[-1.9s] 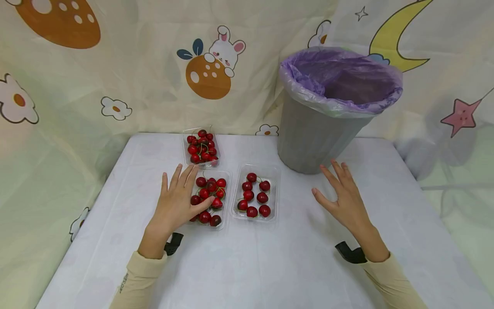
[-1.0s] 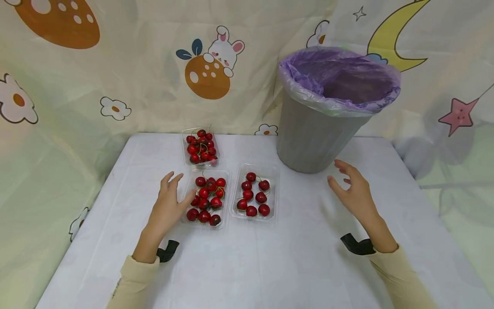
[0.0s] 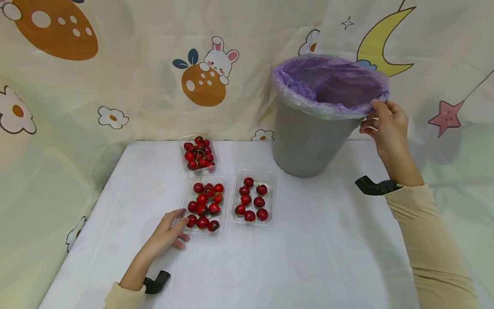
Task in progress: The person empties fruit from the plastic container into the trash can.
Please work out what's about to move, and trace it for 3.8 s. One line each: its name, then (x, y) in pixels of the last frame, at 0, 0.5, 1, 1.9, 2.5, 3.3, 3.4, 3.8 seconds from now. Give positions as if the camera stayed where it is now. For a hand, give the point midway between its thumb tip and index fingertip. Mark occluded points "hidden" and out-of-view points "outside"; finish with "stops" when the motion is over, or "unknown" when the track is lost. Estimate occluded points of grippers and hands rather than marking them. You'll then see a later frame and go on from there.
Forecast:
clear plastic cherry container: (205, 205) (207, 206) (203, 204) (211, 177) (228, 148) (243, 94) (244, 90) (250, 72)
left hand: (187, 216) (187, 214) (182, 212) (185, 180) (201, 144) (216, 82) (218, 78) (226, 66)

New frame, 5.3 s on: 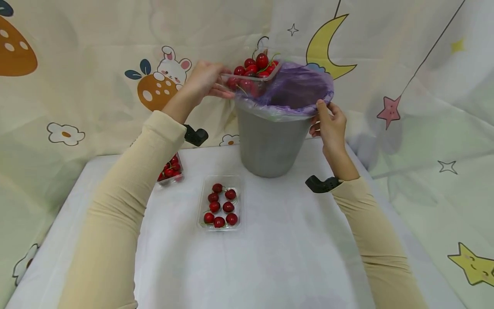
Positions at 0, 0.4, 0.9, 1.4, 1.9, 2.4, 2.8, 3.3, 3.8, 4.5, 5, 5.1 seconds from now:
clear plastic cherry container: hidden (258, 72) (268, 76) (270, 78) (276, 82) (280, 85) (281, 87) (279, 81) (273, 63) (270, 63) (250, 73) (244, 75)

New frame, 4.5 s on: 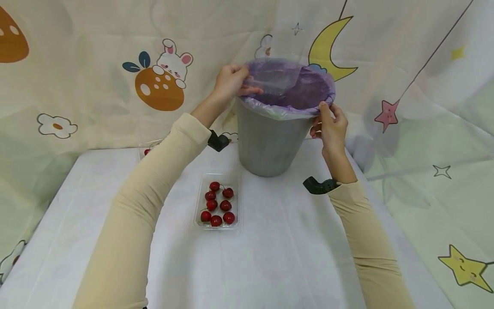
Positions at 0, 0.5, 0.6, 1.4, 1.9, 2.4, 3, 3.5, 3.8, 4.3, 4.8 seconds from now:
clear plastic cherry container: (274, 62) (255, 71) (248, 72) (201, 111) (177, 138) (161, 178) (158, 203) (159, 211) stops
left hand: (251, 68) (230, 74) (224, 78) (178, 120) (155, 149) (139, 193) (136, 219) (133, 220) (118, 214) (145, 203) (190, 200)

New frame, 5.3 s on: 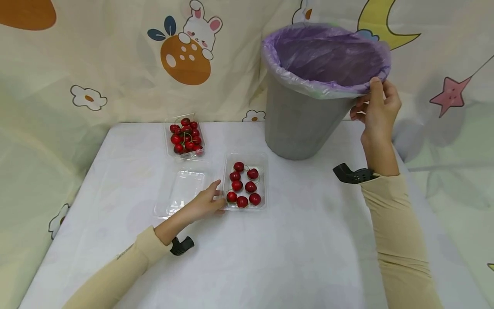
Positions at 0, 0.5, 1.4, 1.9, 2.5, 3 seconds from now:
clear plastic cherry container: (245, 183) (246, 183) (223, 165) (204, 136) (209, 99) (216, 76)
left hand: (223, 191) (227, 192) (197, 166) (171, 131) (172, 95) (182, 69)

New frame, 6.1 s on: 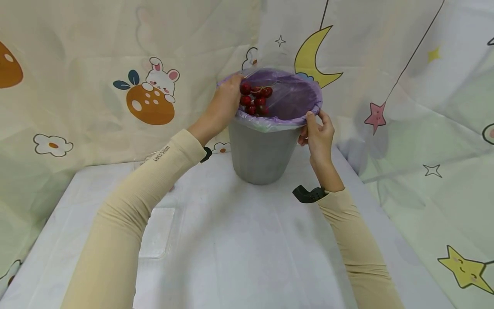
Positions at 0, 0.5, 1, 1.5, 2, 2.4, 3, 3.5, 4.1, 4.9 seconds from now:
clear plastic cherry container: (264, 93) (267, 90) (267, 82) (260, 76) (254, 68) (229, 57) (195, 79) (193, 118) (207, 164) (218, 194)
left hand: (242, 81) (241, 80) (240, 78) (233, 76) (225, 78) (197, 78) (166, 103) (168, 137) (187, 186) (198, 209)

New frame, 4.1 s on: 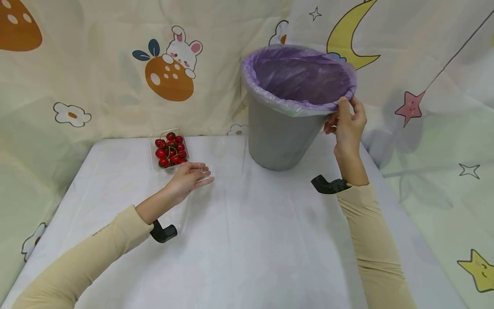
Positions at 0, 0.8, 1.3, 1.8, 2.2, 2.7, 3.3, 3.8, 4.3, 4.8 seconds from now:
clear plastic cherry container: (225, 148) (234, 178) stops
small clear plastic cherry container: (171, 150) (171, 150) (171, 150) (171, 150) (171, 150) (171, 150) (146, 144) (129, 147) (124, 147) hidden
left hand: (205, 169) (215, 192) (214, 184) (191, 158) (157, 142) unknown

